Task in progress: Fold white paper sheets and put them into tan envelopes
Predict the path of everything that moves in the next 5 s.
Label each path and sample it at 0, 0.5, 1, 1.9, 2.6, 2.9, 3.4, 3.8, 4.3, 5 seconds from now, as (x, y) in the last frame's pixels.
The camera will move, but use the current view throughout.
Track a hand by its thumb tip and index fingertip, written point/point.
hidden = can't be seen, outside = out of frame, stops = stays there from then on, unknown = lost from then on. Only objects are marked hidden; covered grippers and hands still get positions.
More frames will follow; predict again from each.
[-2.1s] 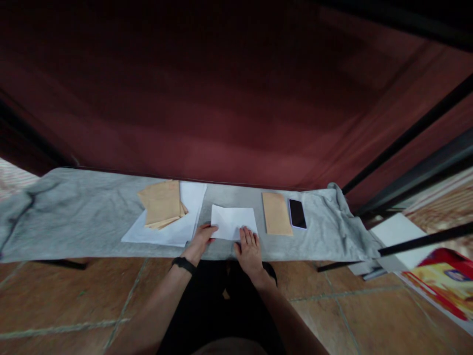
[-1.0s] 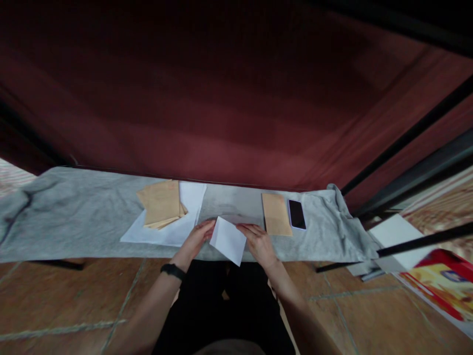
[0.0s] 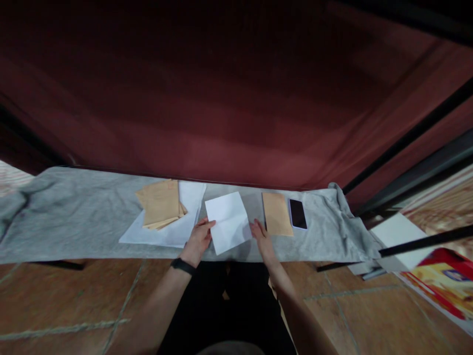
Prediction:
left hand: (217, 223)/(214, 218) (218, 235)/(212, 234) unknown
right hand: (256, 228)/(256, 216) (253, 221)/(250, 218) (250, 215)/(245, 209) (243, 230)/(250, 219) (238, 226)/(242, 216) (233, 223)/(236, 214) (241, 224)/(249, 214) (243, 227)/(250, 218) (240, 236)/(245, 224) (249, 241)/(255, 228)

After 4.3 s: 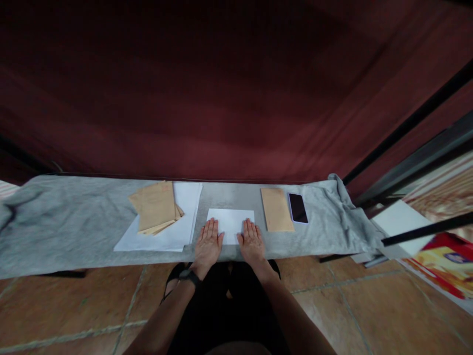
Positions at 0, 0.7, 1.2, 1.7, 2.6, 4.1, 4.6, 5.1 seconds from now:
left hand: (221, 235)/(216, 222) (215, 237)/(208, 225) (224, 219)/(228, 210) (228, 213)/(229, 212) (228, 245)/(234, 238) (240, 225)/(238, 212) (222, 225)/(217, 213) (214, 235)/(209, 222)
right hand: (241, 235)/(245, 222) (250, 239)/(255, 226) (250, 239)/(255, 225) (251, 239)/(255, 226) (252, 236)/(254, 222) (245, 227)/(249, 215) (244, 227)/(249, 214) (241, 230)/(246, 217)

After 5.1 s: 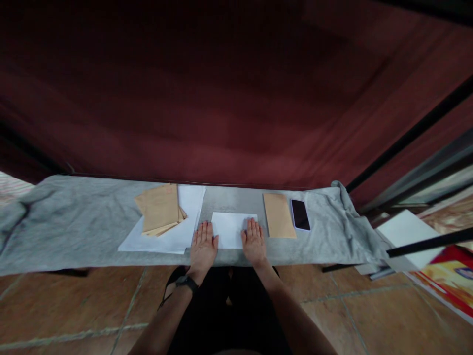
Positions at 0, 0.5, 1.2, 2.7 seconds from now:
left hand: (216, 238)/(211, 225) (222, 256)/(219, 239) (240, 254)/(236, 238) (223, 221)/(224, 212)
right hand: (242, 234)/(247, 222) (242, 258)/(246, 241) (249, 261)/(253, 244) (243, 227)/(251, 216)

